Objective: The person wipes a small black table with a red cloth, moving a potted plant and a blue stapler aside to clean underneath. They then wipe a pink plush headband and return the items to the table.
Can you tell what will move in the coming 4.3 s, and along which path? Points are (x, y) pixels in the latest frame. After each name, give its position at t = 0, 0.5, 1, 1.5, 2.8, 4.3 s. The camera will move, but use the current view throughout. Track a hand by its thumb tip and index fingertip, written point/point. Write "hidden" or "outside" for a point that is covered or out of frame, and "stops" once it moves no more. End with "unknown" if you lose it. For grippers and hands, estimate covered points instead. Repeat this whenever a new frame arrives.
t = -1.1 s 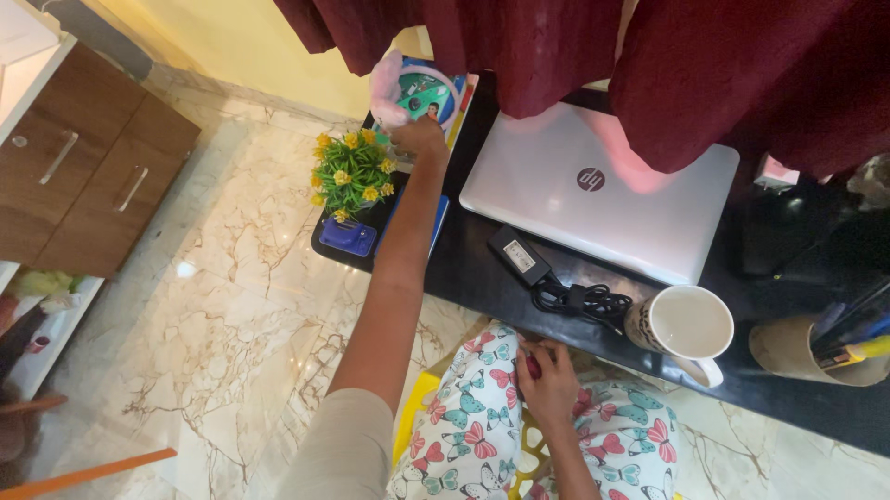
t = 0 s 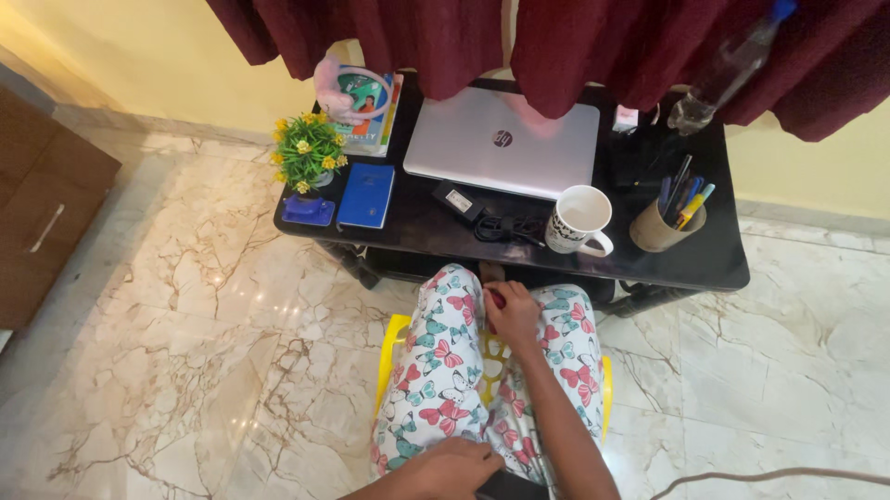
red cloth: (498, 299) (510, 305) (516, 320) (515, 338) (545, 353) hidden
black power bank: (512, 487) (519, 499) outside outside (521, 494) (500, 420)
left hand: outside/(497, 461) outside/(505, 465) outside/(507, 468) outside/(508, 466) outside/(501, 459) (496, 457)/(488, 390)
right hand: (486, 291)/(488, 286) (499, 300)/(503, 296) (512, 304)/(518, 296) (503, 313)/(507, 306) (497, 338)/(504, 337) (552, 257)/(579, 222)

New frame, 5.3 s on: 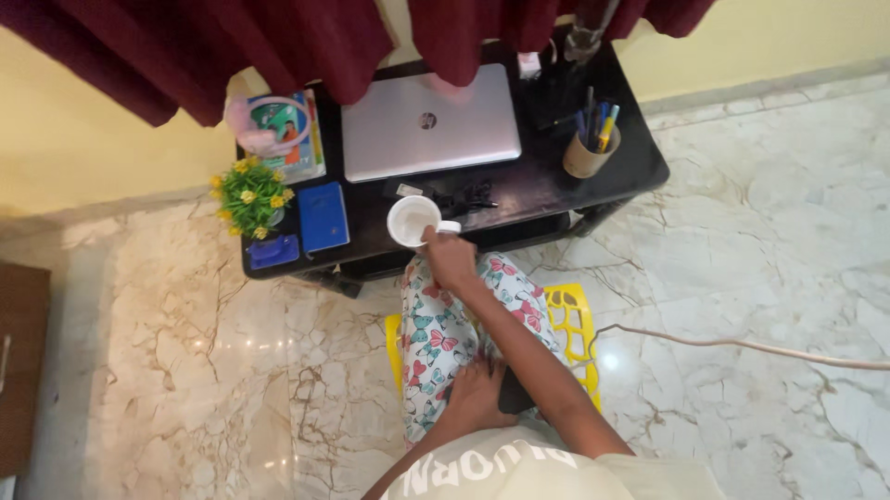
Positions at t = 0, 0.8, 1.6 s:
white mug with black lettering: (416, 222) (377, 212) (370, 199)
black power bank: (515, 393) (515, 364) (510, 370)
left hand: (509, 419)/(496, 358) (528, 392)/(502, 338) (519, 397)/(500, 347)
right hand: (423, 246)/(428, 237) (389, 231)/(390, 221) (378, 221)/(378, 211)

